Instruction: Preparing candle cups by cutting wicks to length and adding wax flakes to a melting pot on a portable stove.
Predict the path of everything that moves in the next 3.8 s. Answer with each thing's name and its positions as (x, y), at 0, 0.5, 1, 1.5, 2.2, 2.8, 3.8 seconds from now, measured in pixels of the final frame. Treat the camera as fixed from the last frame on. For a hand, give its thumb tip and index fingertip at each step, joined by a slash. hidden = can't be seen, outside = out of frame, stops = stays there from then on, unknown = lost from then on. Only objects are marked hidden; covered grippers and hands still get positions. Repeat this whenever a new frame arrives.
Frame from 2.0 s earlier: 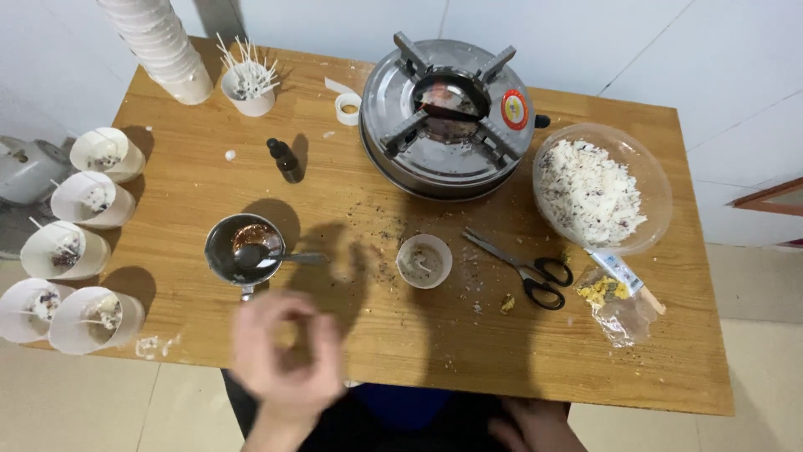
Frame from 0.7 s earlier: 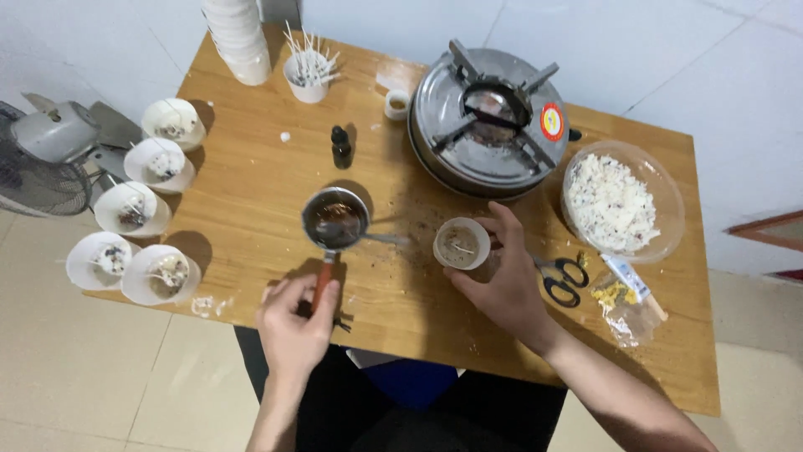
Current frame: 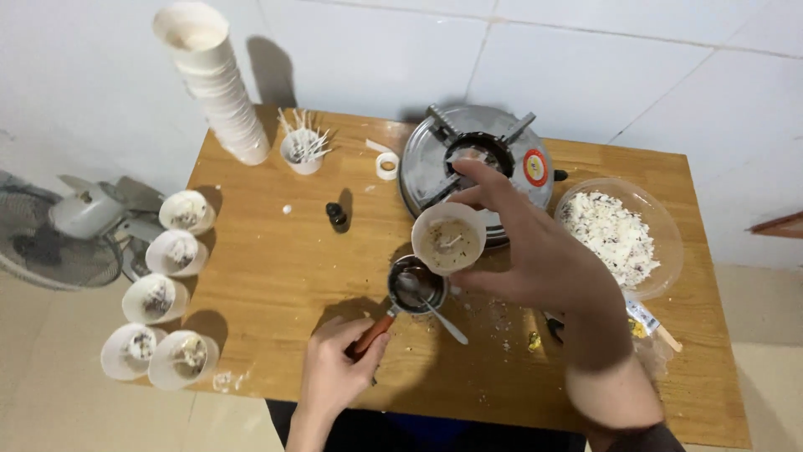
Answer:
white paper cup with melted wax and wick: (449, 239) (529, 184) (536, 184) (508, 184) (519, 179) (516, 190) (525, 189)
small metal pot with wooden handle: (417, 285) (397, 264) stops
left hand: (383, 335)/(369, 349) (374, 319)/(341, 284) (502, 256)/(489, 168) (499, 245)/(478, 179) (489, 237)/(487, 162) (514, 253)/(495, 182) (524, 254)/(502, 181)
right hand: (451, 287)/(457, 166) (497, 246)/(527, 123) (512, 237)/(543, 113) (500, 238)/(527, 114) (514, 227)/(559, 110) (515, 253)/(544, 121) (523, 250)/(562, 119)

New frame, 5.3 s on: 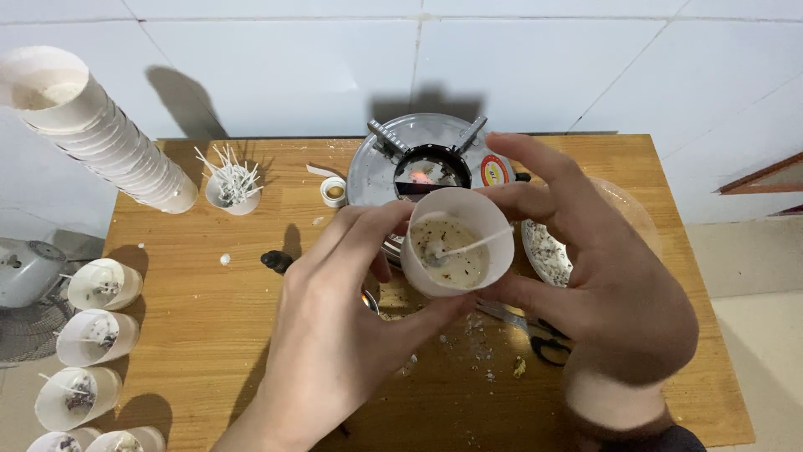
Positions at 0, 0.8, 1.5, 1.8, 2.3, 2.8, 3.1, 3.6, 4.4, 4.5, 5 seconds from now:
white paper cup with melted wax and wick: (457, 244) (359, 215) (170, 372) (180, 367) (178, 371) (150, 384) (142, 389) (138, 392) (131, 396) stops
left hand: (467, 298)/(427, 213) (391, 252)/(329, 178) (207, 387)/(131, 359) (220, 383)/(117, 364) (186, 372)/(179, 331) (146, 384)/(141, 355) (115, 399)/(132, 343) (215, 325)/(226, 312) (395, 225)/(441, 157) (392, 222)/(451, 162) (340, 237)/(421, 152)
right hand: (477, 288)/(490, 143) (543, 253)/(552, 166) (587, 253)/(612, 150) (582, 262)/(599, 155) (578, 262)/(604, 136) (581, 260)/(603, 139) (582, 261)/(602, 143) (671, 228)/(635, 218) (484, 202)/(505, 181) (479, 197)/(496, 176) (472, 187)/(476, 187)

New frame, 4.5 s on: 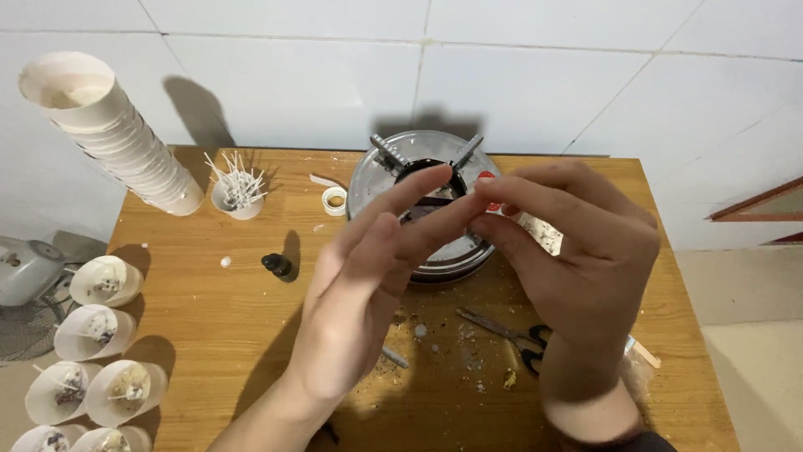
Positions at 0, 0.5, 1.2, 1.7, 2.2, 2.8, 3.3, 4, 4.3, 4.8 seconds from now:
small metal pot with wooden handle: (335, 334) (335, 334) (335, 334) (335, 334) (335, 334) (335, 334) (335, 334) (335, 334) (335, 334) (348, 323)
long metal spoon: (391, 355) (391, 355) (391, 355) (391, 355) (391, 355) (391, 355) (391, 355) (391, 355) (344, 340) (519, 298)
left hand: (388, 222)/(445, 173) (341, 229)/(418, 163) (436, 247)/(437, 200) (448, 249)/(454, 236) (440, 242)/(445, 235) (405, 244)/(421, 242) (435, 254)/(423, 256) (250, 292)/(233, 305) (337, 387)/(283, 360) (344, 395)/(337, 401)
right hand: (470, 207)/(486, 187) (465, 198)/(467, 197) (482, 224)/(469, 223) (490, 251)/(460, 244) (493, 248)/(457, 233) (581, 216)/(550, 218) (727, 170)/(692, 230) (392, 347)/(398, 329) (369, 377)/(369, 337) (343, 350)/(345, 348)

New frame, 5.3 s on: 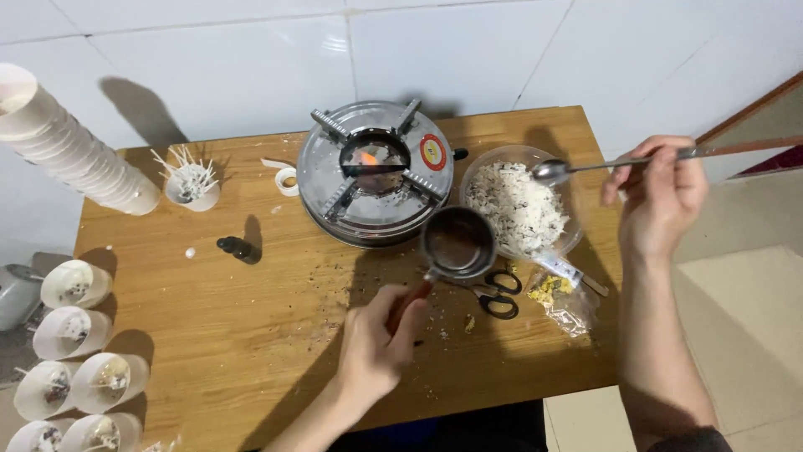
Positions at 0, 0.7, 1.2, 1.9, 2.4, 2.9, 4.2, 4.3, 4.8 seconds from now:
small metal pot with wooden handle: (458, 244) (481, 265) (479, 266) (476, 264) (473, 259) (472, 255) (446, 247) (434, 258) (329, 284)
long metal spoon: (615, 164) (553, 184) (569, 184) (509, 246) (503, 265) (506, 255) (470, 262) (450, 281) (303, 310)
left hand: (417, 306)/(423, 307) (429, 307)/(436, 305) (426, 308)/(432, 314) (425, 304)/(428, 315) (422, 304)/(428, 306) (423, 305)/(428, 304) (400, 298)/(410, 300) (386, 309)/(393, 317) (303, 337)/(314, 335)
right hand: (658, 150)/(636, 158) (577, 172)/(567, 178) (592, 169)/(584, 177) (548, 239)/(534, 244) (556, 267)/(536, 272) (547, 255)/(527, 270) (479, 272)/(482, 277) (465, 297)/(458, 296) (256, 248)/(269, 259)

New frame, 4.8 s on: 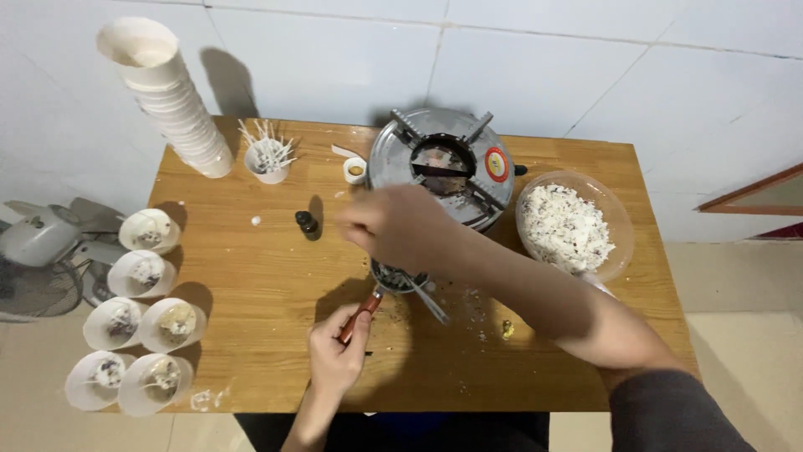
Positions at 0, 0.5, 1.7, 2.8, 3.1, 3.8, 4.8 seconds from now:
small metal pot with wooden handle: (399, 269) (387, 260) (365, 251) (369, 252) (371, 246) (479, 114) (460, 117)
long metal spoon: (419, 291) (419, 291) (419, 291) (419, 291) (419, 291) (530, 125) (497, 125)
black-capped dropper: (304, 218) (304, 209) (376, 204) (303, 217) (303, 217) (303, 217) hidden
left hand: (365, 313)/(373, 313) (358, 310)/(366, 313) (341, 308)/(354, 311) (341, 308)/(355, 312) (348, 306)/(359, 308) (420, 168)/(421, 185) (413, 148)/(402, 173)
right hand: (352, 223)/(362, 234) (300, 212)/(293, 206) (384, 192)/(377, 176) (333, 202)/(323, 186) (411, 292)/(407, 231) (545, 132)/(538, 125) (525, 120)/(510, 128)

